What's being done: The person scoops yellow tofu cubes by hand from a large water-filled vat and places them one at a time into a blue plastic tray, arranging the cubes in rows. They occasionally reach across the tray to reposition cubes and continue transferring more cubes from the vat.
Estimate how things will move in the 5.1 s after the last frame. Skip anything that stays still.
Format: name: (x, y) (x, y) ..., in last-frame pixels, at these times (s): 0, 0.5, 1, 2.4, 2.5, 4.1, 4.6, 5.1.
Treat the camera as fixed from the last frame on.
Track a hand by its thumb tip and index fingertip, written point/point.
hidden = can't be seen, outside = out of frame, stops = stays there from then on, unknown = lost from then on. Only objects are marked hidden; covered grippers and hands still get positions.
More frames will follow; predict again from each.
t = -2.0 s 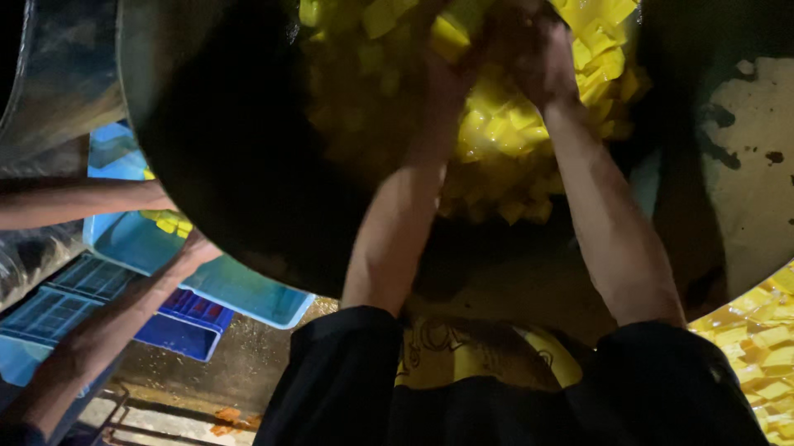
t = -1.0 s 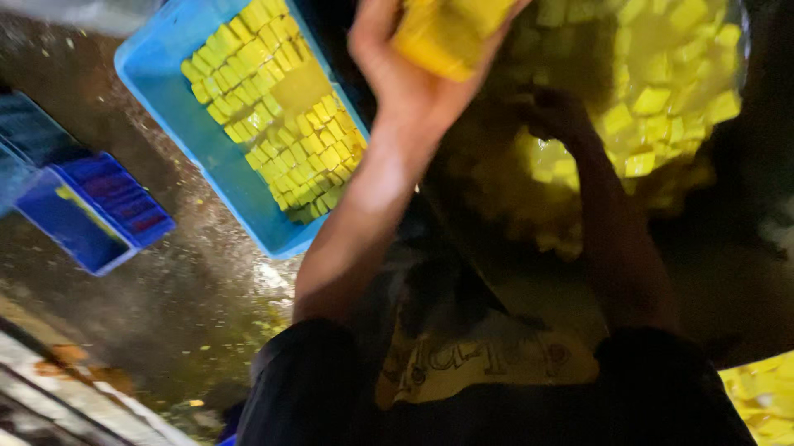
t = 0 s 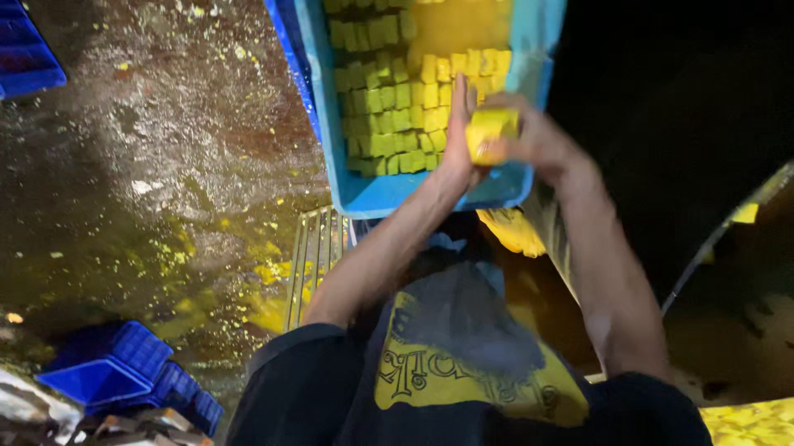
stack of yellow tofu cubes: (493, 134) (454, 90) hidden hidden hidden hidden hidden hidden
stack of yellow tofu cubes: hidden hidden hidden hidden hidden hidden (573, 120) (459, 134)
small handful of yellow tofu cubes: hidden hidden hidden hidden hidden (684, 154) (642, 162) hidden
left hand: (459, 84)/(478, 81) (431, 75)/(429, 41) (596, 59)/(620, 9) (623, 163)/(620, 157) (625, 163)/(622, 156) unknown
right hand: (497, 146)/(487, 102) (437, 53)/(468, 18) (656, 285)/(687, 252) (661, 145)/(661, 155) (681, 162)/(679, 165) (681, 173)/(686, 146) (589, 173)/(619, 135) (454, 178)/(473, 159)

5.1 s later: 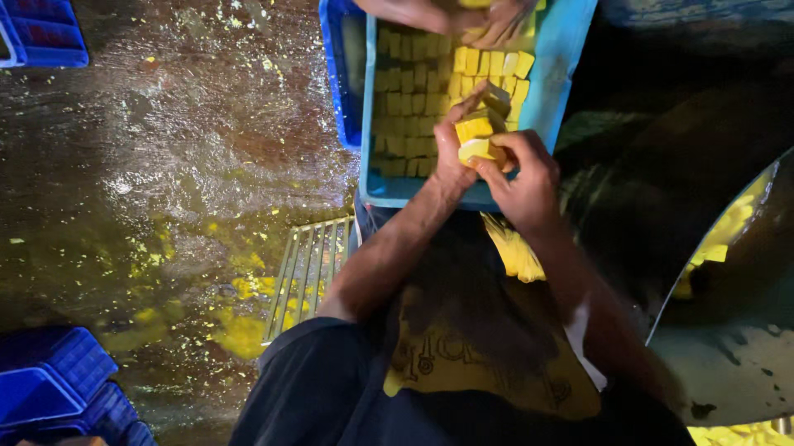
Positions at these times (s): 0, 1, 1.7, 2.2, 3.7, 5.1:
stack of yellow tofu cubes: (480, 131) (488, 91) hidden hidden hidden hidden
left hand: (467, 100)/(488, 83) (463, 84)/(448, 50) (469, 124)/(451, 96) (459, 144)/(445, 110) (544, 202)/(548, 194) (621, 197)/(619, 188)
right hand: (478, 161)/(497, 145) (513, 69)/(484, 66) (415, 90)/(412, 78) (398, 76)/(413, 49) (598, 219)/(598, 211) (647, 229)/(641, 223)

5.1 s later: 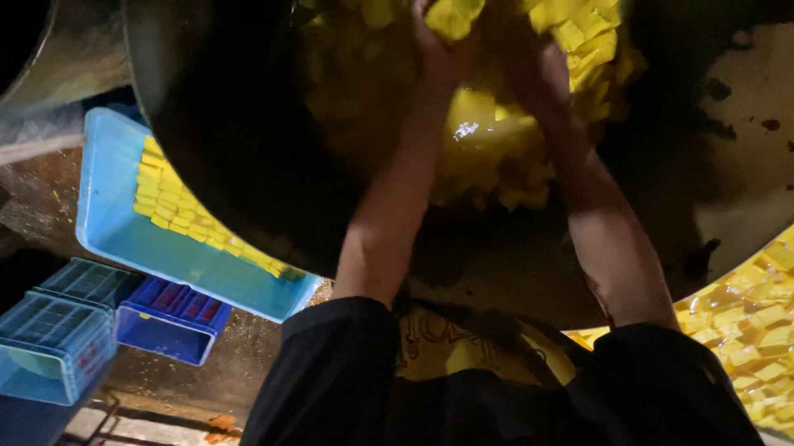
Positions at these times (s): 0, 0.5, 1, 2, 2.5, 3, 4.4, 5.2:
stack of yellow tofu cubes: (453, 16) (370, 60) (218, 140) (321, 215) (334, 192) hidden hidden hidden
right hand: (491, 53)/(490, 46) (454, 56)/(473, 55) (419, 80)/(409, 79) (313, 243)/(300, 201) (326, 205)/(328, 183) (522, 110)/(523, 88) (507, 63)/(514, 56) (486, 83)/(483, 53)

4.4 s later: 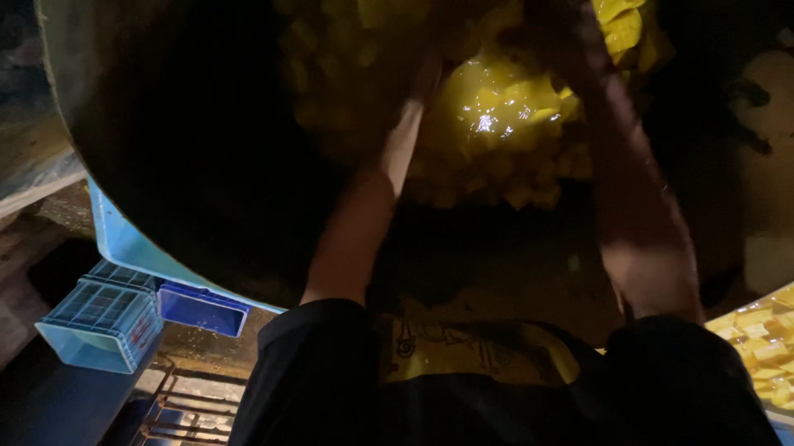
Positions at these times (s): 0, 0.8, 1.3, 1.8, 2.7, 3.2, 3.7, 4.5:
stack of yellow tofu cubes: hidden hidden hidden (220, 233) (311, 247) hidden hidden hidden
left hand: (460, 50)/(454, 46) outside unknown
right hand: (505, 40)/(514, 31) (485, 61)/(480, 28) (430, 136)/(426, 121) (362, 270)/(337, 229) (306, 260)/(312, 229) (308, 261)/(299, 237) (522, 120)/(534, 118) (514, 26)/(524, 20)

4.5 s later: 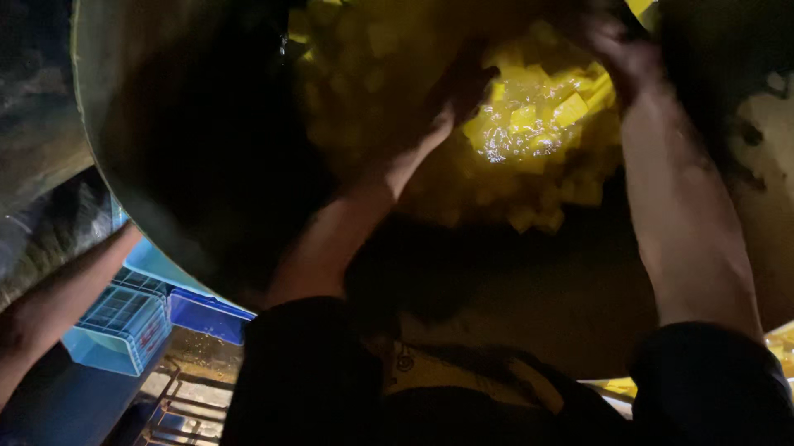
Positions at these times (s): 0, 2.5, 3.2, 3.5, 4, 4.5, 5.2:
stack of yellow tofu cubes: hidden hidden (281, 292) (311, 226) (314, 244) hidden hidden
right hand: (531, 34)/(540, 28) (407, 119)/(392, 108) (312, 292)/(265, 263) (322, 220)/(328, 177) (318, 256)/(309, 218) (557, 118)/(561, 99) (553, 99)/(557, 81)

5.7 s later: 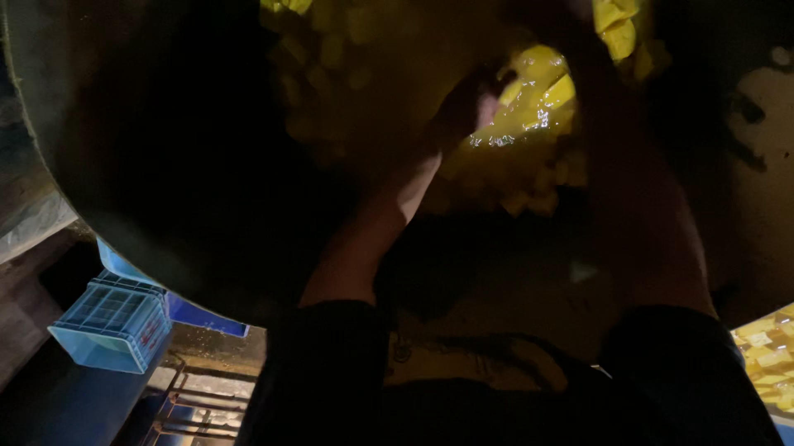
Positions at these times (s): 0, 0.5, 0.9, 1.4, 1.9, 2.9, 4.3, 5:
stack of yellow tofu cubes: hidden (489, 41) (445, 35) (357, 94) (200, 202) (310, 265) hidden hidden
left hand: (508, 79)/(498, 60) (500, 30)/(492, 16) (462, 6)/outside unknown
right hand: (514, 18)/outside (490, 51)/(501, 31) unknown

